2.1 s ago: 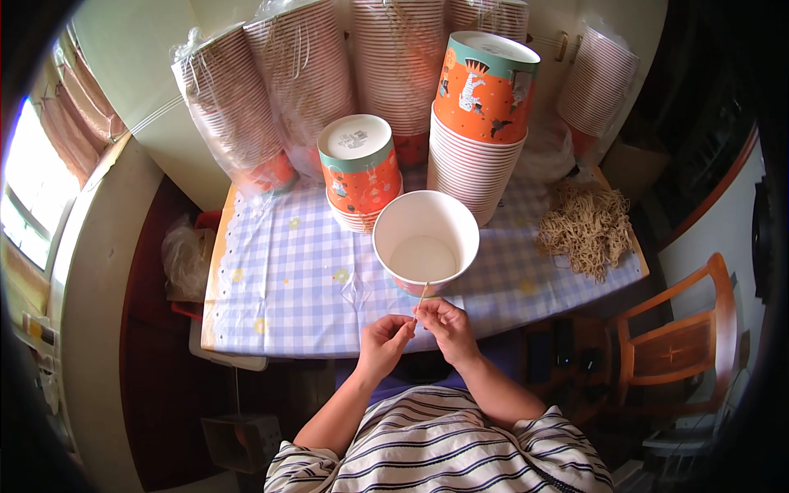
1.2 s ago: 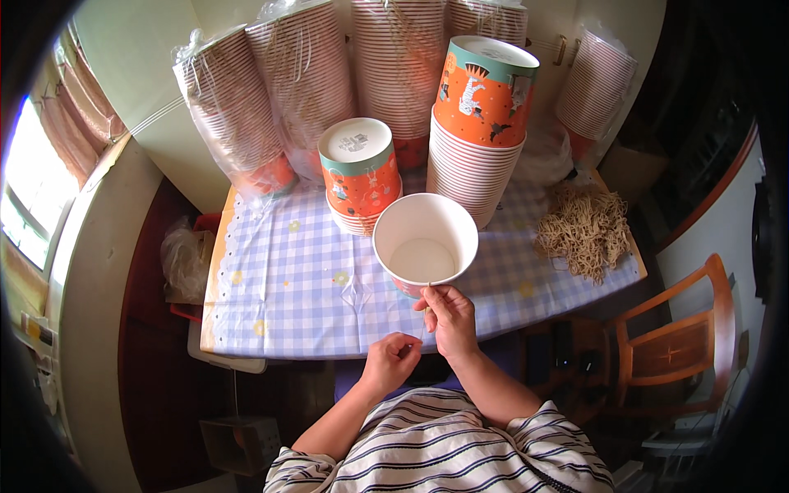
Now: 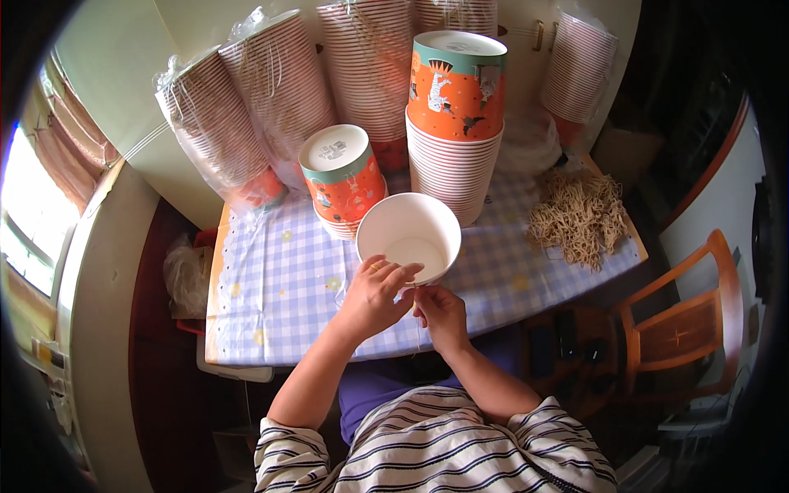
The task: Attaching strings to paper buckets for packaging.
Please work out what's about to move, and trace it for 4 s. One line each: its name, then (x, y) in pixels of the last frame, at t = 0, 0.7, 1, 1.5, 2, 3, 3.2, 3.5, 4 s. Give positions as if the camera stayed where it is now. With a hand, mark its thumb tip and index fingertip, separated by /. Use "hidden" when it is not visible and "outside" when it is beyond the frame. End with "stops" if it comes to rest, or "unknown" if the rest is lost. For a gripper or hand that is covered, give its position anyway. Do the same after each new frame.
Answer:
orange paper bucket with white interior: (409, 240) (408, 240) (407, 240) (407, 244) (435, 241) stops
piece of tan twine: (414, 298) (415, 302) (416, 304) (433, 310) (469, 286) (437, 340) (436, 345) (418, 343) (419, 345)
left hand: (411, 290)/(418, 271) (411, 291)/(420, 275) (414, 291)/(419, 270) (432, 345)/(436, 330) (373, 356)/(384, 365) (405, 361)/(415, 370) (412, 359)/(418, 371) (410, 344)/(416, 357) (408, 343)/(419, 352)
right hand: (418, 290)/(412, 295) (416, 294)/(411, 298) (417, 293)/(412, 297) (440, 288)/(432, 290) (493, 270)/(500, 260) (450, 334)/(450, 327) (435, 361)/(423, 323) (414, 357)/(405, 338) (424, 345)/(423, 340)

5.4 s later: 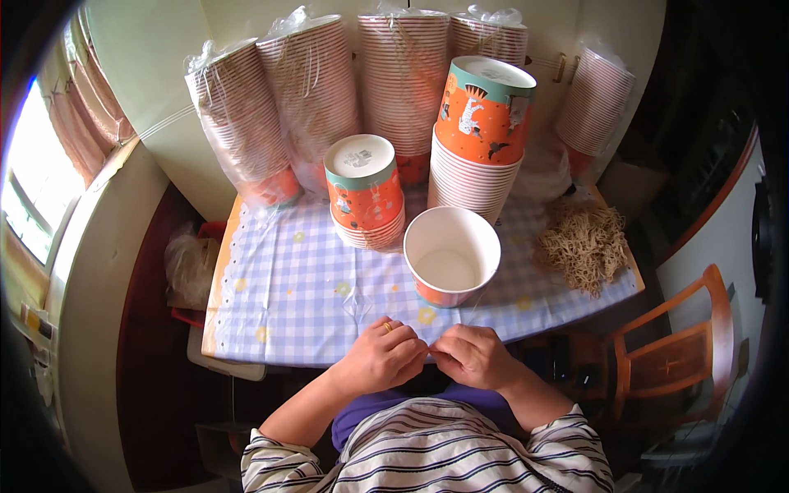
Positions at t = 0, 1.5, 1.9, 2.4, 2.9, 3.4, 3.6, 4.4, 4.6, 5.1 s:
orange paper bucket with white interior: (451, 255) (430, 290) (430, 291) (434, 289) (433, 291) (432, 281) (429, 285) (432, 292) stops
piece of tan twine: (429, 349) (477, 274) (476, 275) (474, 266) (471, 264) (454, 233) (442, 258) (459, 251) stops
left hand: (419, 352)/(422, 349) (399, 257)/(404, 253) (409, 251)/(402, 255) (403, 258)/(399, 256) (416, 269)/(392, 251) (388, 260)/(388, 247) (379, 268)/(387, 268) (378, 266)/(381, 261) (380, 268)/(385, 261) (380, 269)/(382, 268)
right hand: (437, 353)/(438, 348) (473, 272)/(477, 274) (471, 274)/(475, 274) (471, 271)/(474, 271) (469, 270)/(471, 269) (454, 246)/(453, 242) (431, 262)/(432, 258) (400, 263)/(401, 265) stops

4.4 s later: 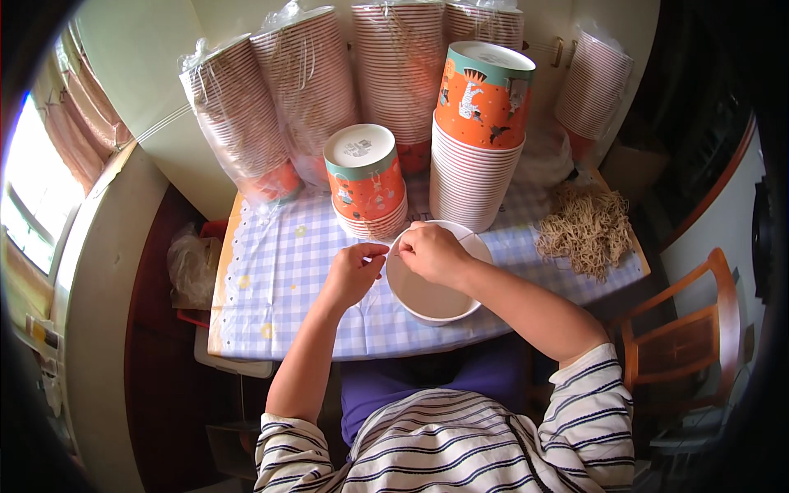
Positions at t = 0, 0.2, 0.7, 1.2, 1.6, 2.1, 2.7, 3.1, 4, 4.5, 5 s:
orange paper bucket with white interior: (438, 281) (438, 281) (441, 282) (445, 272) (439, 243) (439, 244) (432, 232) (419, 247) (433, 246) (437, 252) (437, 252)
piece of tan twine: (464, 238) (464, 238) (462, 237) (428, 315) (459, 259) (446, 285) (417, 281) (412, 287) (435, 244) (429, 257) (423, 261)
left hand: (382, 257)/(385, 251) (384, 259)/(388, 251) (384, 260)/(386, 258) (394, 326)/(401, 329) (411, 306)/(418, 310) (404, 304)/(411, 305) (409, 284)/(413, 277) (408, 300)/(408, 298) (407, 306)/(407, 304) (414, 316)/(409, 310) (405, 300)/(400, 296)
right hand: (404, 252)/(405, 254) (403, 252)/(405, 254) (398, 255)/(400, 255) (445, 335)/(436, 312) (464, 276)/(462, 265) (455, 292)/(459, 289) (427, 282)/(419, 276) (429, 258)/(428, 251) (423, 300)/(420, 293) (432, 317)/(433, 312) (470, 299)/(472, 297)

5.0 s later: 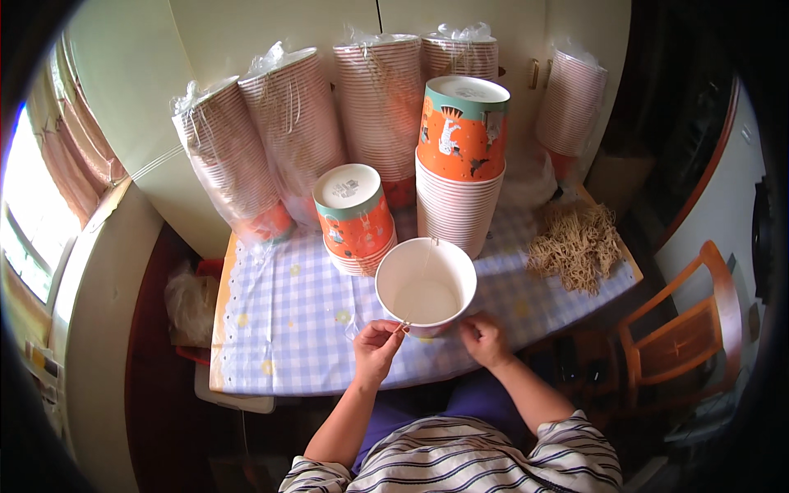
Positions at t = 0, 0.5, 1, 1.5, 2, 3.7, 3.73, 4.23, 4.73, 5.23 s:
piece of tan twine: (415, 293) (424, 286) (425, 282) (417, 285) (416, 283) (417, 290) (417, 291) (413, 291) (409, 305) (411, 311)
left hand: (400, 332)/(395, 328) (413, 327)/(409, 327) (415, 320)/(411, 324) (409, 318)/(406, 316) (413, 315)/(410, 312) (406, 319)/(402, 316) (406, 319)/(402, 316) (402, 321)/(399, 318) stops
right hand: (463, 325)/(466, 323) (478, 317)/(479, 317) (475, 315)/(475, 311) (472, 309)/(474, 306) (471, 308)/(472, 303) (471, 308)/(474, 303) (472, 308)/(474, 303) (472, 307)/(474, 303) (436, 322)/(435, 316) (422, 321)/(420, 316)

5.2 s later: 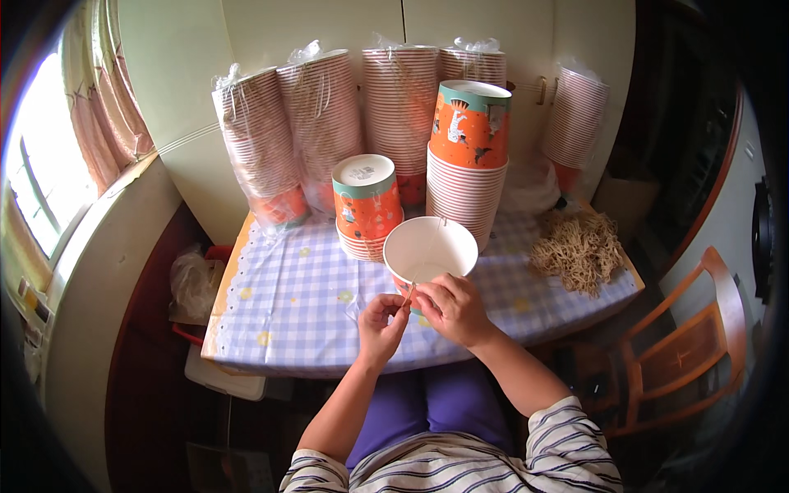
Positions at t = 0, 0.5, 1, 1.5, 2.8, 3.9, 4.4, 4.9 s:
piece of tan twine: (412, 288) (423, 266) (423, 265) (420, 267) (419, 266) (418, 268) (409, 277) (407, 281)
right hand: (421, 298)/(421, 289) (422, 301)/(423, 293) (420, 298)/(423, 289) (421, 304)/(424, 302) (416, 312)/(420, 303) (413, 305)/(416, 298) stops

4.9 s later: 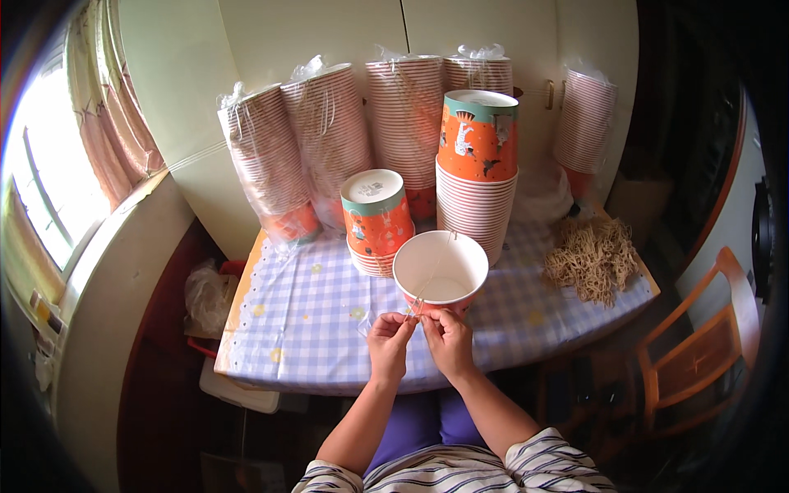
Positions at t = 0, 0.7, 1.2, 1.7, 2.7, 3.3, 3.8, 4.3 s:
piece of tan twine: (419, 297) (421, 295) (422, 289) (423, 283) (426, 280) (427, 278) (425, 281) (418, 280)

